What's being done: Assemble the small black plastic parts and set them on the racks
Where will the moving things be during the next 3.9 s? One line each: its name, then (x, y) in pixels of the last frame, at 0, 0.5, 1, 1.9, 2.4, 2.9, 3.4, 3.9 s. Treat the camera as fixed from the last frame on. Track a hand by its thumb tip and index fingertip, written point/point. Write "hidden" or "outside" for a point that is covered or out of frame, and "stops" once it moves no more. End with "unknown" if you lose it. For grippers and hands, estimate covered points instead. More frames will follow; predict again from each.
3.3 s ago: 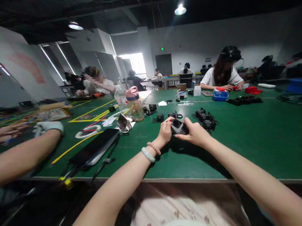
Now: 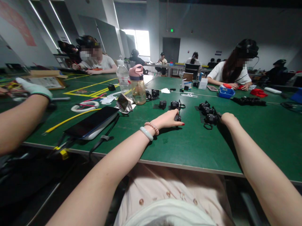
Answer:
black plastic socket with wires: (178, 117) (178, 117) (178, 117) (179, 120) (179, 121) (180, 121) (180, 123) (179, 124)
left hand: (184, 125)/(178, 118) (184, 125)/(178, 118) (184, 126)/(178, 118) (183, 129)/(180, 119) (185, 132)/(179, 122) (185, 131)/(178, 123) (185, 122)/(179, 123) (179, 118)/(176, 123)

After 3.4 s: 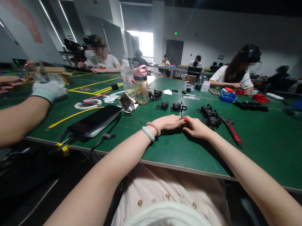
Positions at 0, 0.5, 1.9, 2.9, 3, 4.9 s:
left hand: (187, 124)/(181, 125) (181, 119)/(178, 125) stops

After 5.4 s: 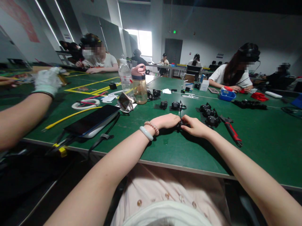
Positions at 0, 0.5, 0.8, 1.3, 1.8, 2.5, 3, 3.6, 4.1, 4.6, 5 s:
black plastic socket with wires: (180, 124) (180, 124) (180, 124) (180, 124) (180, 122) (179, 121) (179, 120) (177, 117) (176, 112) (173, 110) (172, 110)
left hand: (181, 120)/(177, 125) (181, 120)/(177, 125) (181, 120)/(177, 125) (181, 120)/(177, 125) (186, 123)/(182, 121) (184, 128)/(185, 120) (182, 126)/(186, 116) (182, 124)/(183, 112) (179, 117)/(178, 107) (176, 113)/(175, 108) (176, 113)/(175, 107)
right hand: (183, 128)/(183, 125) (183, 128)/(183, 124) (183, 128)/(183, 125) (183, 128)/(183, 125) (183, 127)/(180, 122) (184, 128)/(179, 121) (183, 127)/(180, 117) (182, 130)/(182, 124) unknown

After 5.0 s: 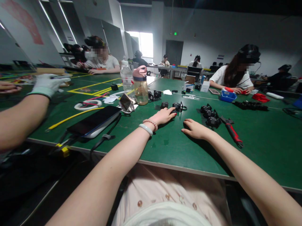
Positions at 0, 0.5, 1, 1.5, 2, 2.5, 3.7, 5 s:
black plastic socket with wires: (173, 111) (172, 111) (172, 111) (170, 111) (168, 110) (166, 109) (161, 110) (161, 110)
black plastic socket with wires: (178, 107) (178, 107) (178, 107) (178, 107) (178, 107) (178, 107) (177, 108) (182, 117)
left hand: (176, 114)/(176, 108) (176, 114)/(175, 108) (176, 114)/(175, 108) (174, 114)/(172, 109) (171, 111)/(168, 107) (170, 111)/(164, 106) (180, 120)/(178, 111) (181, 119)/(177, 122)
right hand: (182, 130)/(183, 124) (182, 131)/(182, 124) (182, 130)/(182, 124) (182, 131)/(183, 124) (182, 131)/(183, 124) (182, 131)/(183, 124) (182, 118)/(183, 110) (185, 123)/(184, 120)

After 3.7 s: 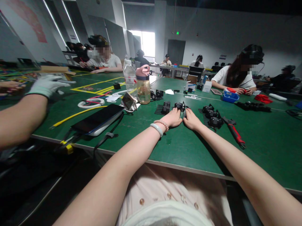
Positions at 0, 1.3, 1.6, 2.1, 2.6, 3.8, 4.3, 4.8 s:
black plastic socket with wires: (180, 108) (185, 117) (184, 119) stops
left hand: (182, 119)/(181, 110) (184, 119)/(179, 121) (183, 118)/(179, 118) (182, 122)/(182, 116) (182, 123)/(182, 117) stops
right hand: (184, 118)/(185, 110) (187, 123)/(186, 120) (185, 126)/(187, 124) (184, 127)/(183, 123) stops

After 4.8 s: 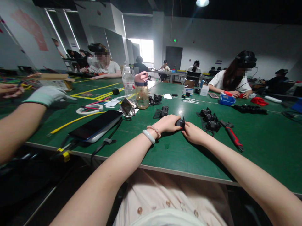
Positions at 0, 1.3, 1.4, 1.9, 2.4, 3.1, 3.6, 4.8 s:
left hand: (182, 128)/(180, 123) (182, 129)/(183, 125) (181, 129)/(183, 125) (184, 132)/(184, 123) (184, 133)/(184, 122) (181, 129)/(183, 117) (181, 129)/(183, 118) (183, 127)/(186, 113)

